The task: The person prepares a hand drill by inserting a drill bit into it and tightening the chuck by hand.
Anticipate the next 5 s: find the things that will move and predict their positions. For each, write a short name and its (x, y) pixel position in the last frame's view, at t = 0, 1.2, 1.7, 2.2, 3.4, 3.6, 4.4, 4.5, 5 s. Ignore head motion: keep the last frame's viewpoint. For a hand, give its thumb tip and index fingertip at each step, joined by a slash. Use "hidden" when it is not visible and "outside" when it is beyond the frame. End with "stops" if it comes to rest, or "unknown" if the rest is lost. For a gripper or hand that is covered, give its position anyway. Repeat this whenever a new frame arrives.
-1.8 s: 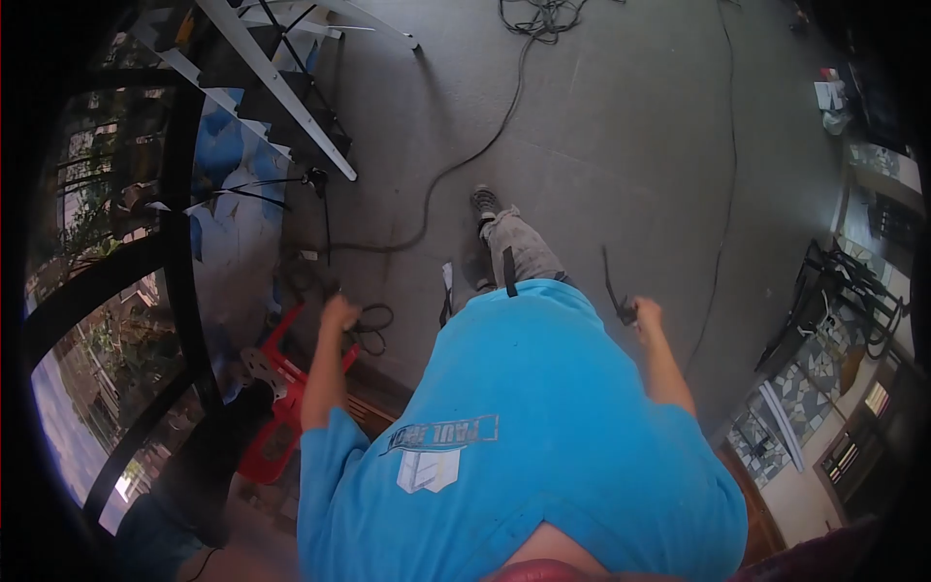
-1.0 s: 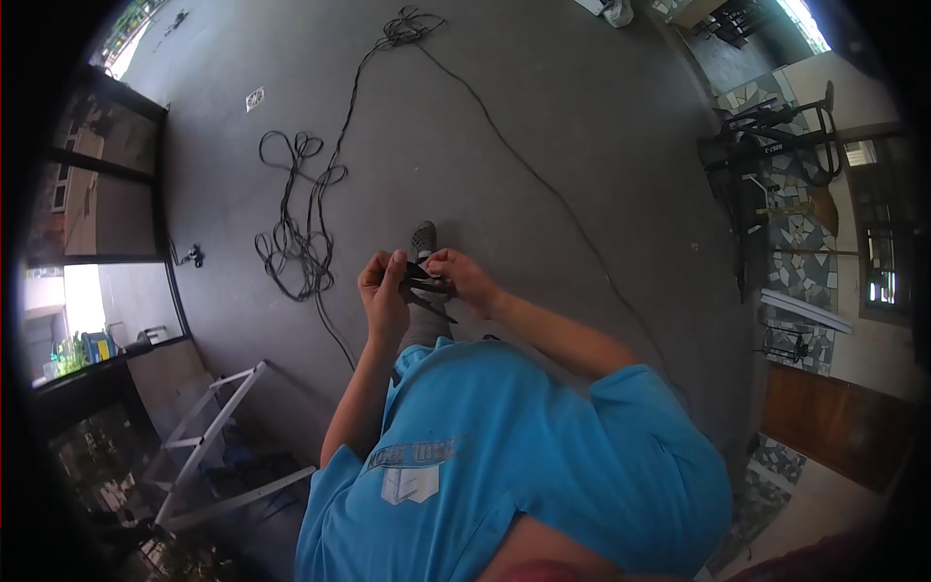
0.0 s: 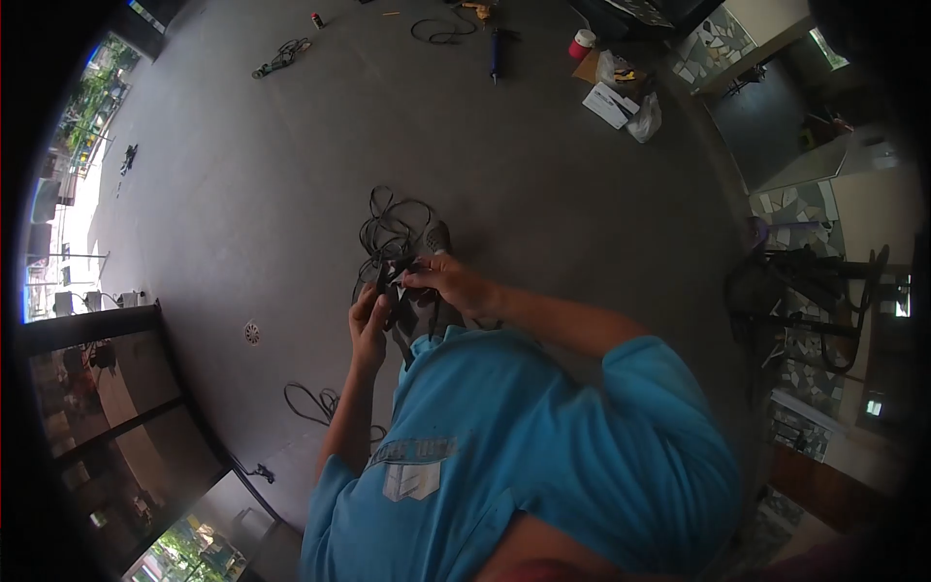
black strap bundle: (393, 282) outside outside outside stops
metal hand tool: (412, 276) outside outside hidden outside outside outside outside hidden
left hand: (392, 299)/(395, 300) outside outside outside outside outside outside outside outside
right hand: (413, 280)/(402, 282) outside outside outside outside outside outside outside/(405, 2) outside

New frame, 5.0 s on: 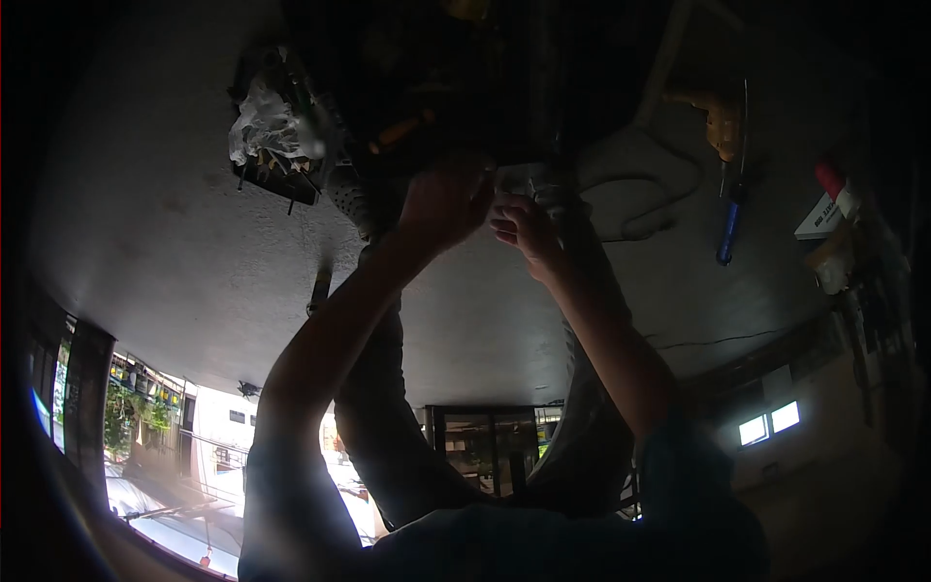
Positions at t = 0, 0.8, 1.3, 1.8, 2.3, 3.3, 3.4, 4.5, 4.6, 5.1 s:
orange-handled screwdriver: (400, 131) (424, 255) (493, 239) (511, 236) (527, 228) (537, 221) (535, 221) (521, 232) (518, 233) (524, 227)
dark round disc: hidden (416, 133) (426, 45) hidden hidden hidden hidden hidden hidden hidden
left hand: (486, 189)/(484, 172) (447, 182)/(423, 144) (439, 80)/(446, 87) outside (484, 72)/(500, 59) (470, 36)/(498, 25) (488, 80)/(505, 68) (436, 38)/(459, 23) (420, 29)/(443, 11) (453, 28)/(468, 5)
right hand: (505, 203)/(498, 198) (463, 251)/(460, 207) (492, 234)/(498, 186) (531, 218)/(510, 175) (601, 180)/(527, 161) (596, 167)/(543, 151) (591, 168)/(546, 154) (561, 173)/(526, 161) (558, 175)/(524, 162) (568, 167)/(531, 157)

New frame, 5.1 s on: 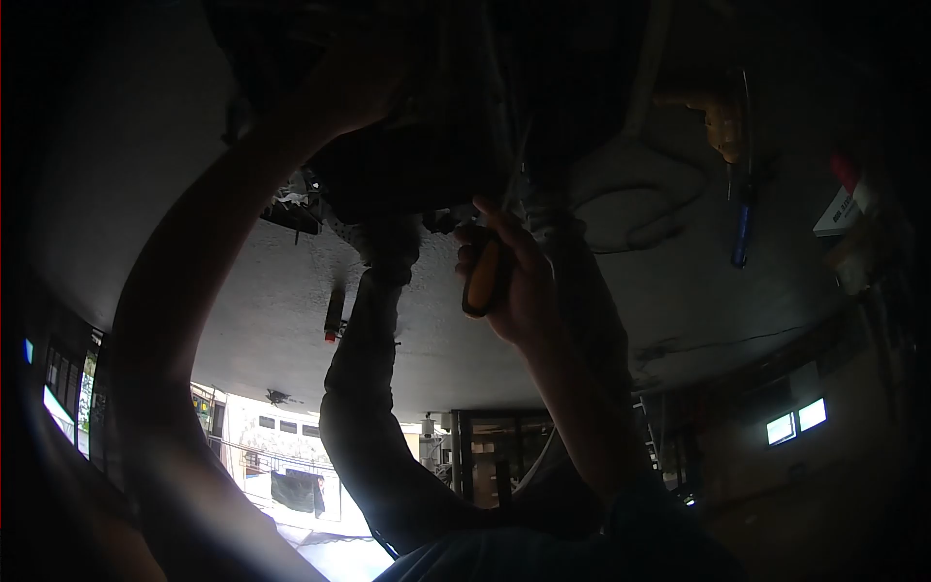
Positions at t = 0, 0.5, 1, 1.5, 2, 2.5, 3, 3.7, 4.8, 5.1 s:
orange-handled screwdriver: (484, 271) (475, 268) (472, 261) (470, 258) (467, 253) (510, 240) (871, 329) (506, 230) (483, 235) (481, 237)
left hand: (397, 73)/(410, 45) (428, 115)/(442, 91) (416, 113)/(425, 90) (451, 72)/(459, 48) (434, 144)/(444, 111) (455, 97)/(462, 68) (464, 71)/(447, 32) (443, 73)/(429, 60) (421, 51)/(422, 45) (414, 105)/(414, 97)
right hand: (511, 216)/(480, 205) (498, 217)/(473, 204) (495, 208)/(469, 199) (490, 205)/(466, 196) (490, 201)/(467, 188) (540, 190)/(529, 169) unknown

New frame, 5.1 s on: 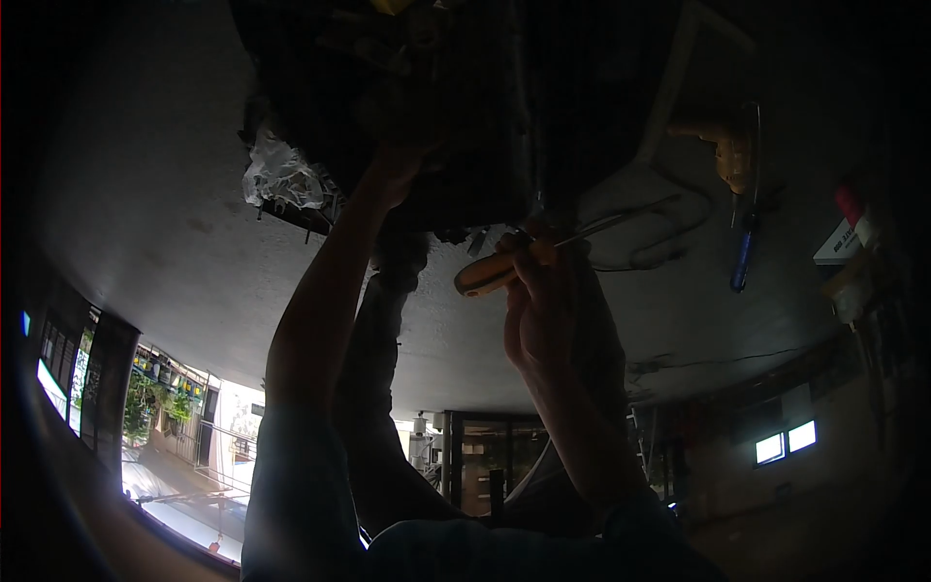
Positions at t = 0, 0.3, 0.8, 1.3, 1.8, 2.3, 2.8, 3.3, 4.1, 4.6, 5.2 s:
orange-handled screwdriver: (500, 269) (492, 270) (492, 272) (489, 270) (486, 267) (492, 264) (497, 265) (493, 258) (491, 258) (499, 250) (492, 256)
small yellow box: (390, 4) (390, 4) (390, 4) (390, 4) (390, 4) (390, 4) (390, 4) (456, 0) (465, 132) stops
left hand: (439, 126)/(438, 116) (458, 133)/(463, 114) (470, 79)/(466, 65) (456, 75)/(464, 76) (468, 69)/(467, 35) (455, 32)/outside (423, 74)/(435, 64) (472, 24)/outside (492, 48)/(481, 21) (486, 93)/(492, 47) (456, 15)/outside
right hand: (520, 253)/(526, 225) (511, 254)/(518, 227) (511, 257)/(519, 227) (506, 253)/(515, 223) (501, 251)/(507, 222) (512, 245)/(517, 217) (515, 248)/(520, 219) (511, 240)/(516, 214) (513, 238)/(516, 213) (521, 231)/(526, 203) (512, 236)/(517, 210)

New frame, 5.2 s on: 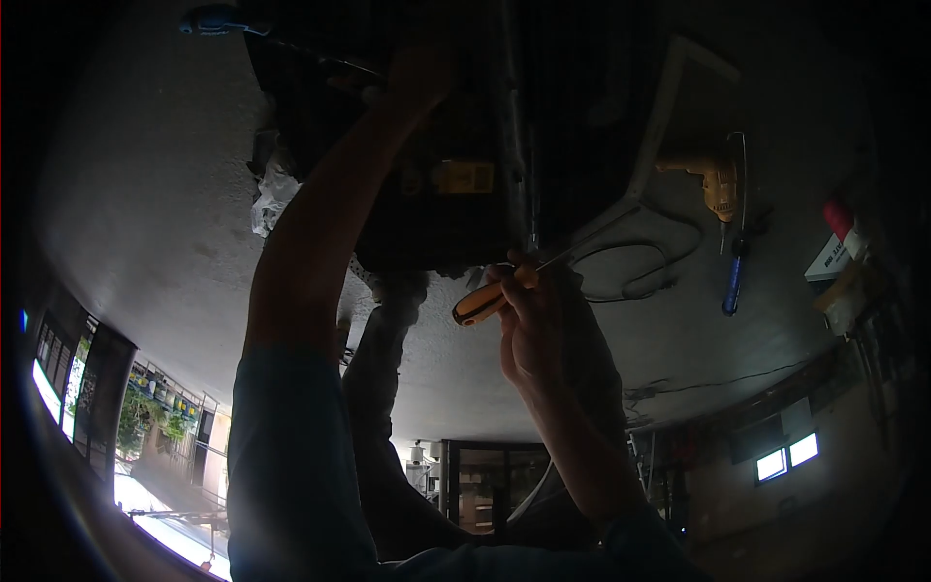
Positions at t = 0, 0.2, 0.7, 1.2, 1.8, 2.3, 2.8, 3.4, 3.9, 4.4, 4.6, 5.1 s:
orange-handled screwdriver: (490, 297) (488, 298) (490, 294) (487, 294) (484, 296) (531, 248) (513, 156) (483, 34) outside outside outside (672, 8)
thin metal drill bit: hidden hidden hidden hidden hidden hidden hidden (454, 51) (405, 53) (276, 74) (314, 51) hidden
left hand: (457, 62)/(459, 38) (459, 64)/(460, 45) (448, 116)/(446, 107) (465, 44)/(464, 13) (428, 62)/(436, 50) (355, 193)/(358, 182) (395, 100)/(397, 87) (446, 70)/(454, 66) (394, 66)/(401, 71) (255, 66)/(275, 73) (288, 64)/(314, 54) (440, 143)/(442, 129)
right hand: (509, 279)/(513, 254) (507, 279)/(510, 254) (506, 275)/(510, 250) (502, 277)/(507, 249) (499, 277)/(504, 250) (525, 267)/(525, 214) (489, 84)/(489, 71) (500, 35)/(494, 10) outside outside outside outside

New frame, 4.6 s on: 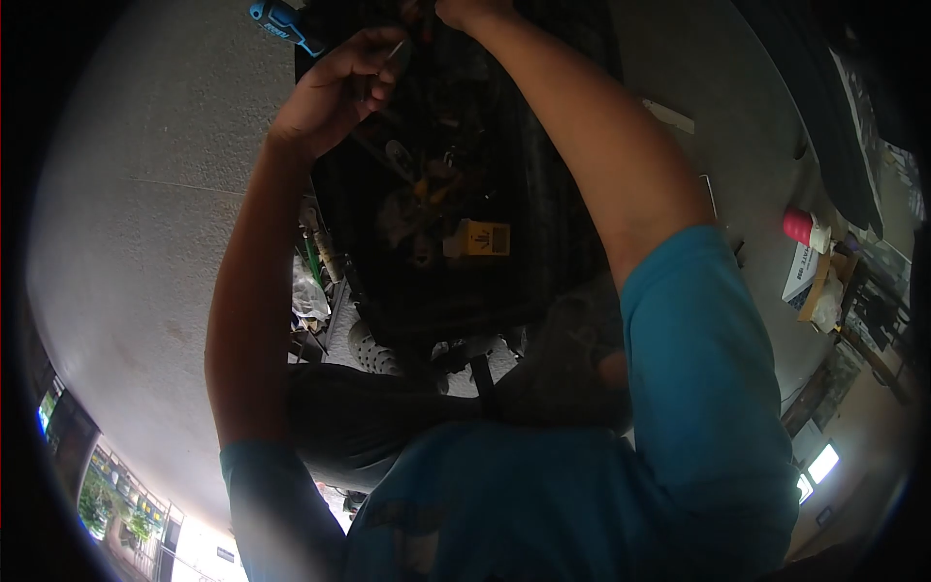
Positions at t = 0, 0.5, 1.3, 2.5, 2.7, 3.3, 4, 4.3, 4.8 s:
orange-handled screwdriver: (595, 34) (662, 42) (690, 141) outside outside outside outside outside outside
blue-handled screwdriver: (278, 20) (278, 20) (278, 20) (278, 20) (278, 20) (278, 20) outside hidden hidden
dark flat sheet: hidden (578, 32) (658, 104) (653, 73) stops
bunch of copper pipe scraps: (416, 2) (416, 2) (416, 2) (415, 22) (416, 22) (448, 59) (486, 22) stops
red and black tool: hidden hidden hidden hidden hidden (371, 26) (409, 72) (445, 67) (462, 75)
left hand: (369, 53)/(389, 57) (470, 188)/(467, 179) (467, 190)/(472, 170) (431, 8)/outside (416, 20)/outside (410, 94)/(410, 81) (467, 42)/(437, 35) (422, 65)/(414, 34) (432, 65)/(405, 20)
right hand: outside (637, 18)/outside (684, 119)/(682, 109) outside outside outside outside outside outside

